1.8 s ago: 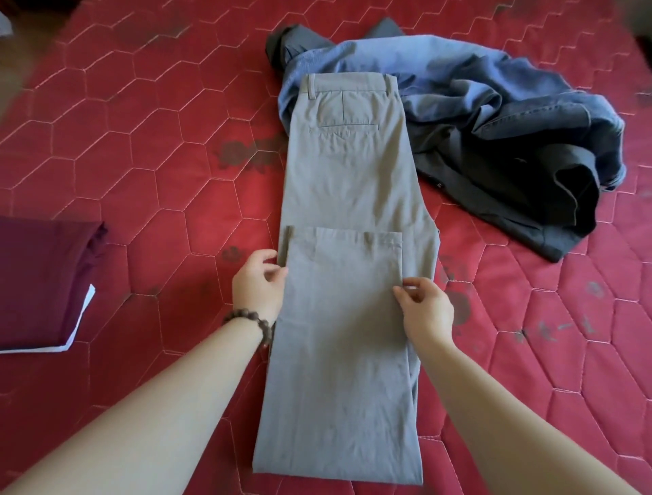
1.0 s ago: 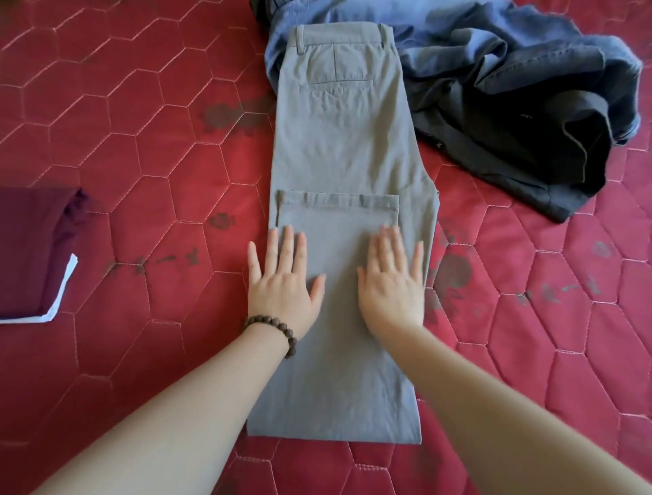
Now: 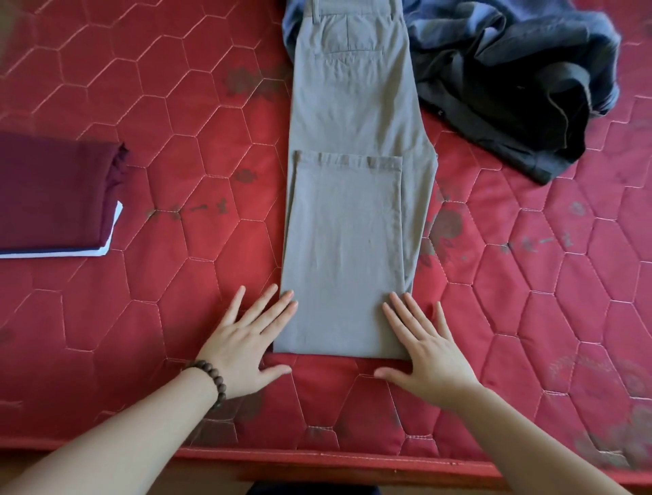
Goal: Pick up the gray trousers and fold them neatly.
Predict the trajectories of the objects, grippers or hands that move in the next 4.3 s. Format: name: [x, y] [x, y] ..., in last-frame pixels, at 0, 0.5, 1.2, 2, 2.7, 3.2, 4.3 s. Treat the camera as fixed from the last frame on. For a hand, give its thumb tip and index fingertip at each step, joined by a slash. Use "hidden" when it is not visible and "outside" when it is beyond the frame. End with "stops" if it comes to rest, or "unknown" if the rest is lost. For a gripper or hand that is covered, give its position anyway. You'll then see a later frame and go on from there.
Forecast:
light gray trousers: [349, 179] [352, 193] [353, 251] [381, 89] [357, 139] stops
left hand: [291, 362]/[290, 301] [288, 349]/[303, 325] [274, 314]/[320, 301] [313, 116]/[320, 135] [303, 195]/[309, 188] [298, 134]/[299, 137] [338, 194]/[325, 158]
right hand: [375, 363]/[385, 302] [400, 370]/[374, 328] [435, 333]/[384, 314] [431, 136]/[420, 160] [408, 187]/[406, 182] [391, 135]/[392, 114] [374, 187]/[383, 159]

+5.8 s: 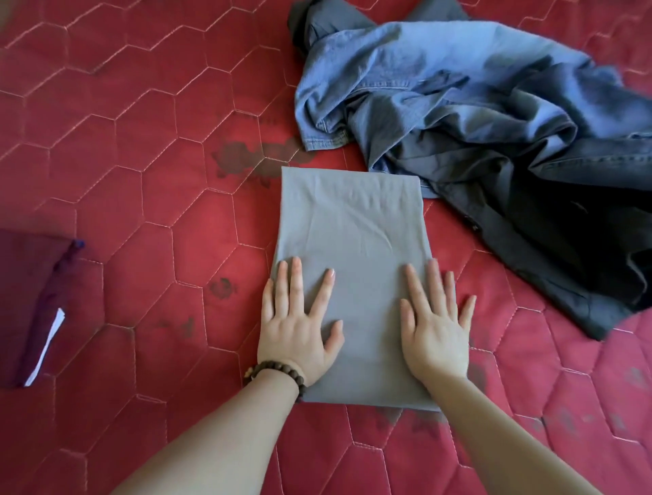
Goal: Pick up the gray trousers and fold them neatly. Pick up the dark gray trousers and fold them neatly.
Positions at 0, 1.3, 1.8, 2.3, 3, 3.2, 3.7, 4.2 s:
light gray trousers: [359, 286] [215, 282] [212, 279] [184, 262] stops
dark gray trousers: [540, 230] [540, 230] [540, 230] [540, 230] [500, 225] [499, 223] [501, 340] hidden
left hand: [335, 322]/[324, 270] [170, 337]/[149, 290] [187, 337]/[160, 289] [443, 308]/[435, 244] [514, 257]/[508, 220] [496, 255]/[500, 228] [538, 279]/[572, 277] unknown
right hand: [400, 300]/[405, 266] [197, 351]/[223, 303] [193, 351]/[218, 299] [523, 318]/[562, 276] [546, 267]/[564, 232] [543, 293]/[561, 246] outside unknown

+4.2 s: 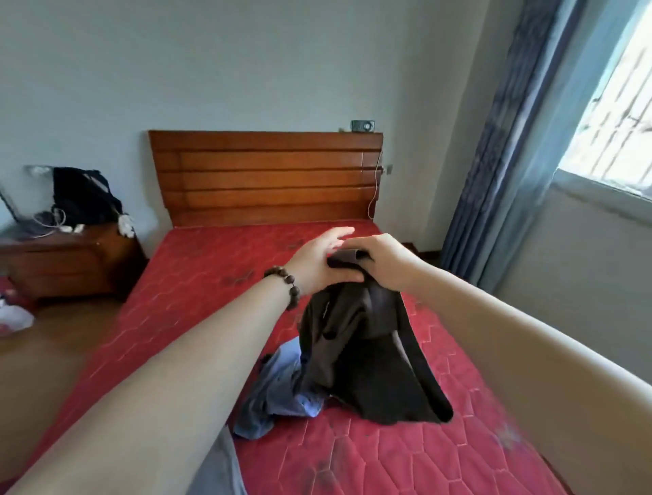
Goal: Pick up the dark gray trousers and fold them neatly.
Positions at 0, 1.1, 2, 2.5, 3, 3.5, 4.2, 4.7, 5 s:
dark gray trousers: [362, 347] [347, 252] [351, 270] [339, 276] [323, 287] [316, 292] [392, 261] [486, 397] outside
left hand: [358, 279]/[353, 240] [246, 62]/[249, 70] [230, 119]/[233, 141] [179, 158]/[208, 151] [167, 111]/[181, 133] [130, 130]/[119, 123] outside unknown
right hand: [360, 258]/[337, 249] [450, 170]/[459, 173] [504, 80]/[489, 97] [501, 105]/[482, 100] [524, 116]/[494, 135] [517, 144]/[535, 152] outside outside unknown

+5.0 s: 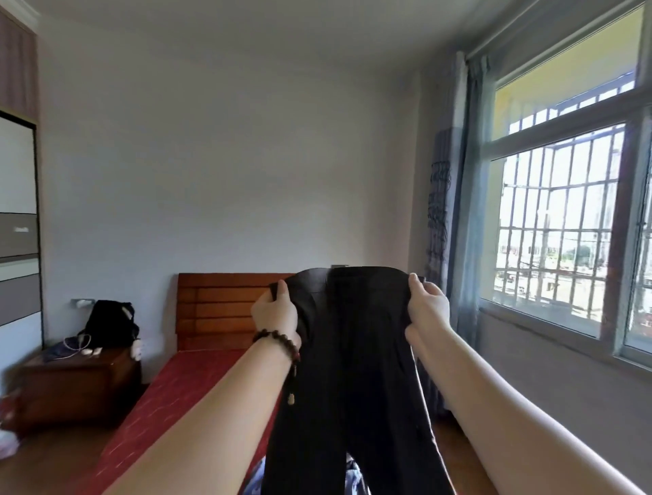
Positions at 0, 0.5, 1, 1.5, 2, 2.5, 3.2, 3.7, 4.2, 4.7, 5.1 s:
dark gray trousers: [351, 398] [339, 417] [343, 362] [331, 362] [355, 409] [325, 494] outside outside outside [309, 445] [298, 445]
left hand: [278, 281]/[292, 297] [335, 297]/[337, 296] [329, 245]/[327, 234] [318, 264]/[318, 261] [318, 292]/[319, 287] [281, 295]/[281, 293] [200, 363]/[216, 348] [155, 439]/[180, 408] [223, 403]/[229, 396] [279, 359]/[277, 358] [274, 377]/[273, 377]
right hand: [406, 274]/[403, 288] [356, 290]/[338, 291] [338, 228]/[365, 225] [389, 283]/[379, 277] [385, 312]/[378, 303] [385, 481]/[384, 461] outside [284, 459]/[285, 421] [314, 403]/[313, 393] [326, 366]/[329, 364] [313, 381]/[318, 383]

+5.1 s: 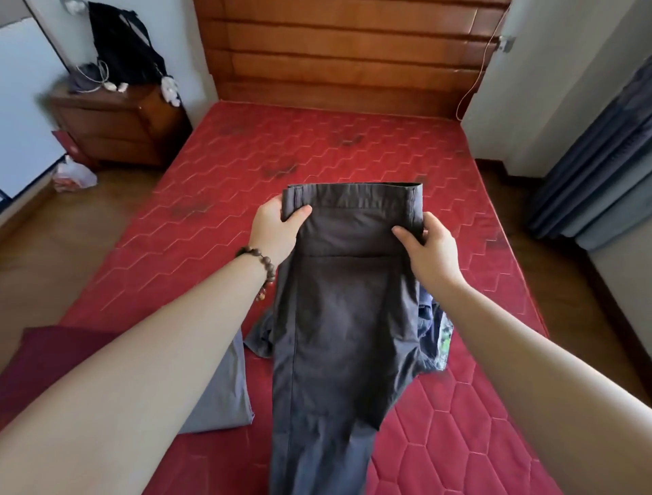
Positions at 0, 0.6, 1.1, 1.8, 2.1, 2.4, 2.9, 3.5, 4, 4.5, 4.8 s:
dark gray trousers: [341, 352] [337, 325] [338, 317] [341, 324] [347, 325] [340, 335] [337, 336] [332, 362] [329, 389] [325, 418] [322, 429]
left hand: [306, 204]/[305, 204] [308, 248]/[307, 264] [309, 260]/[305, 257] [332, 299]/[323, 281] [332, 298]/[323, 281] [330, 298]/[323, 281] [329, 331]/[331, 316] [321, 388]/[318, 364] [306, 484]/[305, 448] outside outside
right hand: [396, 228]/[406, 233] [359, 255]/[370, 261] [365, 262]/[372, 259] [348, 279]/[350, 264] [348, 260]/[353, 248] [335, 297]/[338, 283] [333, 333]/[335, 315] [329, 388]/[336, 367] [317, 476]/[328, 446] outside outside

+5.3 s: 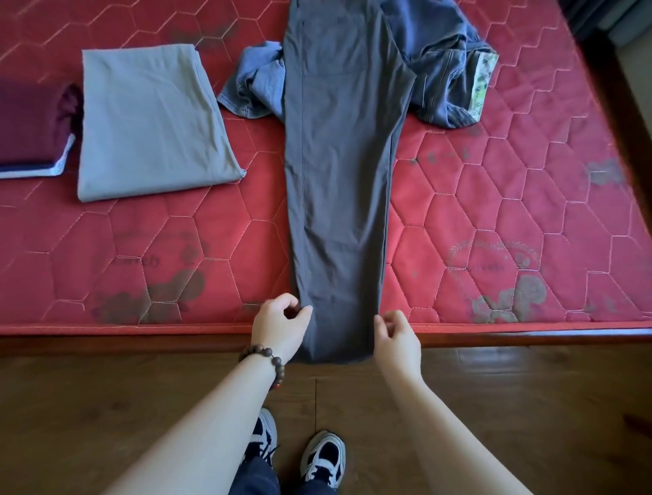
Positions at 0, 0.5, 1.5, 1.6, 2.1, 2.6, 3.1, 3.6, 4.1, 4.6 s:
dark gray trousers: [341, 153] [338, 163] [334, 159] [336, 160] [337, 156] [335, 148] [336, 148] [338, 154] [335, 173] [335, 169]
left hand: [308, 304]/[300, 315] [294, 328]/[278, 352] [308, 283]/[307, 261] [317, 263]/[316, 236] [314, 221]/[306, 195] [318, 227]/[302, 198] [319, 228]/[303, 198] [322, 227]/[316, 200] [302, 350]/[303, 317] [300, 341]/[268, 313]
right hand: [377, 316]/[378, 323] [369, 339]/[366, 358] [344, 286]/[343, 266] [324, 265]/[323, 239] [321, 228]/[322, 201] [362, 161]/[373, 138] [377, 138]/[396, 117] [329, 249]/[338, 225] [345, 348]/[357, 318] [360, 340]/[368, 347]

